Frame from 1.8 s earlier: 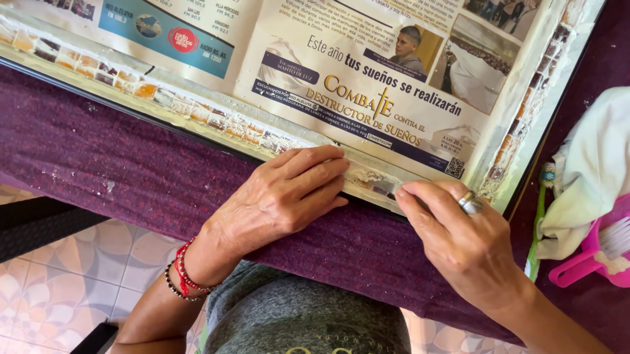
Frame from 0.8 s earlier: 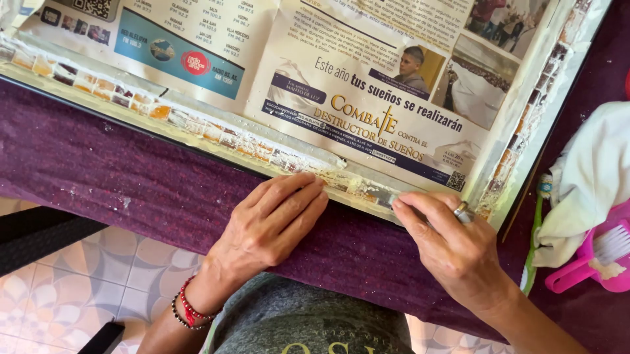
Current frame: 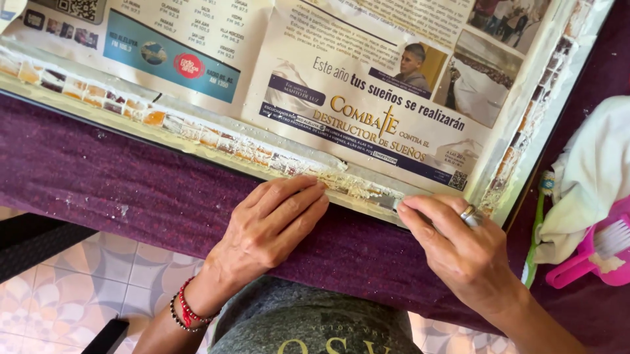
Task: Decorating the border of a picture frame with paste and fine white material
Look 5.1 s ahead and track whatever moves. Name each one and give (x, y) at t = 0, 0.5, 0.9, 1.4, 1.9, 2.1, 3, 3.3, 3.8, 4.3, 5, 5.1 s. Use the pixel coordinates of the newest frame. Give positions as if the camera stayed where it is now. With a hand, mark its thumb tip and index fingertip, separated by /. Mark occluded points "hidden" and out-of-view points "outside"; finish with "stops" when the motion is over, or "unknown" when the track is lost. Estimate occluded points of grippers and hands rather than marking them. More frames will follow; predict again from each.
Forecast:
small metal scraper blade: (390, 203) (394, 207) (371, 200) (394, 206) (373, 196) (409, 211) (370, 195) (403, 209) (372, 195) (417, 212) (406, 207) (418, 213)
right hand: (404, 210)/(401, 205) (417, 217)/(409, 212) (390, 210)/(385, 205) (421, 218)/(409, 214) (393, 207)/(388, 203) (435, 222)/(424, 219) (389, 207)/(386, 203) (427, 222)/(415, 215) (399, 205)/(388, 202) (440, 222)/(427, 218) (431, 221)/(422, 215) (443, 224)/(431, 219)

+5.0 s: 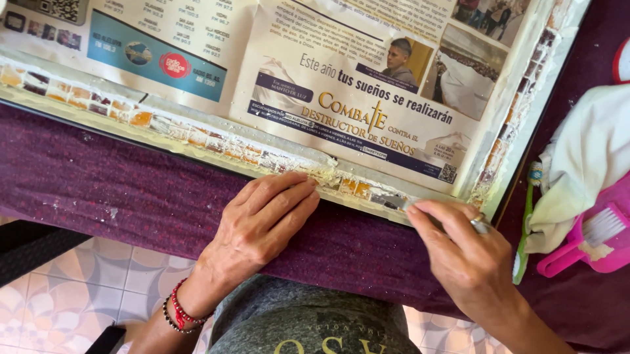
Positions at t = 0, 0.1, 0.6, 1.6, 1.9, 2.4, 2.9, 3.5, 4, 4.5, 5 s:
small metal scraper blade: (397, 202) (409, 207) (410, 208) (361, 199) (384, 205) (358, 198) (352, 192) (369, 194) (347, 191) (351, 186) (367, 192)
right hand: (422, 214)/(413, 208) (434, 217)/(422, 212) (430, 219)/(422, 213) (380, 208)/(375, 203) (407, 213)/(397, 210) (378, 207)/(372, 203) (374, 201)/(366, 197) (392, 203)/(383, 201) (372, 203)/(364, 197) (373, 195)/(365, 193) (384, 202)/(377, 199)

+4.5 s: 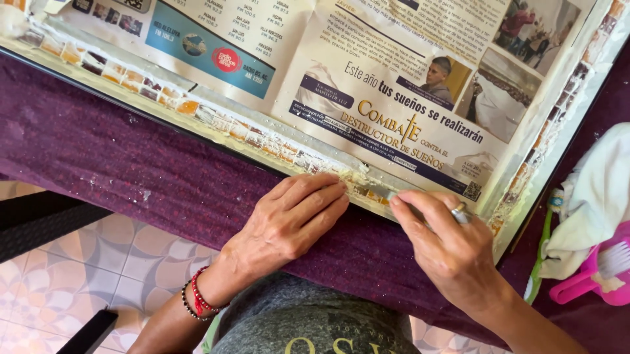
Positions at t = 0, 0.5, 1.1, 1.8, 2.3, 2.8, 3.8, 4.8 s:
small metal scraper blade: (382, 192) (398, 199) (394, 200) (367, 185) (384, 193) (391, 201) (386, 201) (364, 187)
left hand: (334, 215)/(346, 200) (331, 212)/(341, 196) (337, 204)/(339, 191) (339, 203)/(338, 192) (339, 204)/(339, 190) (339, 205)/(336, 191) (339, 201)/(329, 193) (340, 203)/(330, 196)
right hand: (402, 203)/(395, 200) (414, 211)/(408, 207) (413, 211)/(407, 208) (387, 195)/(379, 191) (403, 202)/(395, 200) (414, 211)/(407, 207) (407, 214)/(399, 209) (387, 195)/(379, 193)

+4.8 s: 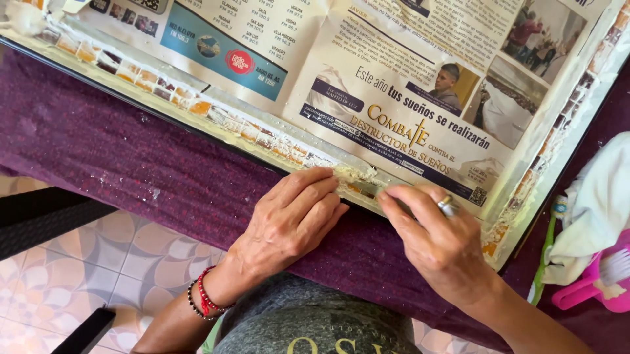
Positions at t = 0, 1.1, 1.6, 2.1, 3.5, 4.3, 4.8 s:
small metal scraper blade: (370, 188) (390, 201) (389, 201) (369, 183) hidden hidden hidden
pink mini dustpan: (608, 277) (608, 277) (608, 277) (608, 277) (608, 277) (622, 248) (609, 256)
left hand: (348, 204)/(337, 196) (348, 204)/(337, 193) (348, 205)/(341, 187) (350, 203)/(339, 191) (396, 204)/(402, 190) (582, 291)/(600, 260) (599, 253)/(597, 251)
right hand: (393, 197)/(385, 195) (409, 209)/(403, 207) (407, 212)/(404, 204) (397, 192)/(383, 189) (491, 211)/(474, 198) (617, 252)/outside (608, 236)/outside

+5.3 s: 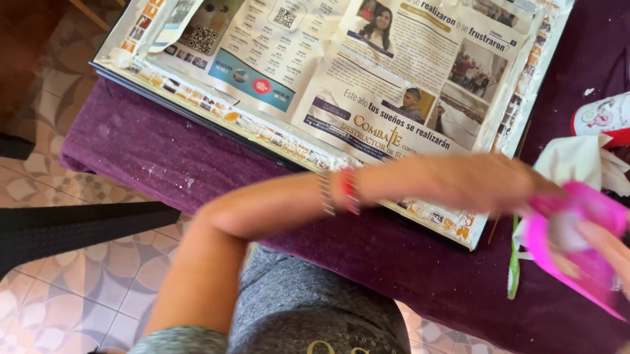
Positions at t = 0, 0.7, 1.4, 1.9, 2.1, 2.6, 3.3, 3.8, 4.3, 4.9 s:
pink mini dustpan: (581, 246) (364, 120) (355, 112) (367, 124) (368, 127) (366, 141) (367, 134) (373, 130) (372, 130) (375, 124)
small pink brush with white bristles: (576, 226) (386, 111) (374, 111) (367, 123) (373, 124) (389, 141) (407, 143) (367, 153) (356, 152) (371, 145)
left hand: (552, 210)/(550, 230) (329, 81)/(337, 65) (376, 56)/(382, 32) (388, 87)/(396, 55) (390, 92)/(395, 56) (386, 95)/(391, 66) (383, 94)/(389, 59) (390, 96)/(400, 62) (386, 96)/(393, 62) (390, 88)/(395, 50)
right hand: (566, 215)/(557, 208) (384, 112)/(393, 91) (363, 152)/(373, 109) (372, 160)/(361, 133) (388, 142)/(376, 115) (412, 129)/(397, 104) (401, 155)/(401, 137) (360, 162)/(373, 151) (350, 158)/(360, 150) (367, 154)/(376, 138)

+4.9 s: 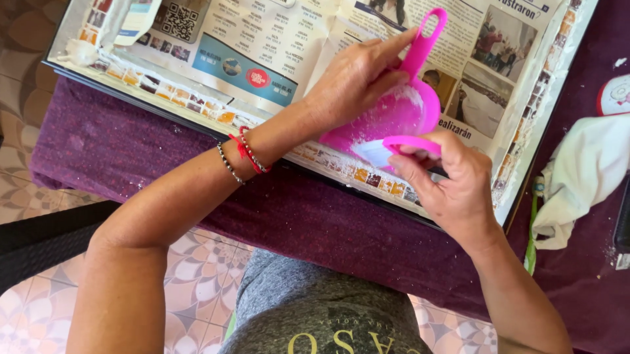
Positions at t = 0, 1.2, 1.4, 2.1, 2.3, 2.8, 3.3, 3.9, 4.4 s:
pink mini dustpan: (391, 117) (383, 129) (387, 126) (393, 127) (392, 127) (392, 124) (387, 119) (379, 121) (375, 127)
small pink brush with white bristles: (392, 149) (398, 147) (397, 154) (407, 172) (413, 160) (387, 146) (357, 152) (372, 141) (388, 149)
left hand: (407, 75)/(416, 29) (401, 84)/(412, 45) (404, 85)/(413, 48) (412, 85)/(421, 46) (412, 86)/(421, 48) (409, 83)/(419, 47) (403, 84)/(415, 47) (395, 83)/(405, 42) (395, 85)/(404, 47)
right hand: (389, 161)/(399, 142) (399, 155)/(406, 141) (398, 165)/(408, 149) (408, 178)/(415, 162) (410, 172)/(423, 170) (387, 154)/(402, 151) (364, 153)/(381, 157) (372, 150)/(386, 155) (385, 164)/(396, 161)

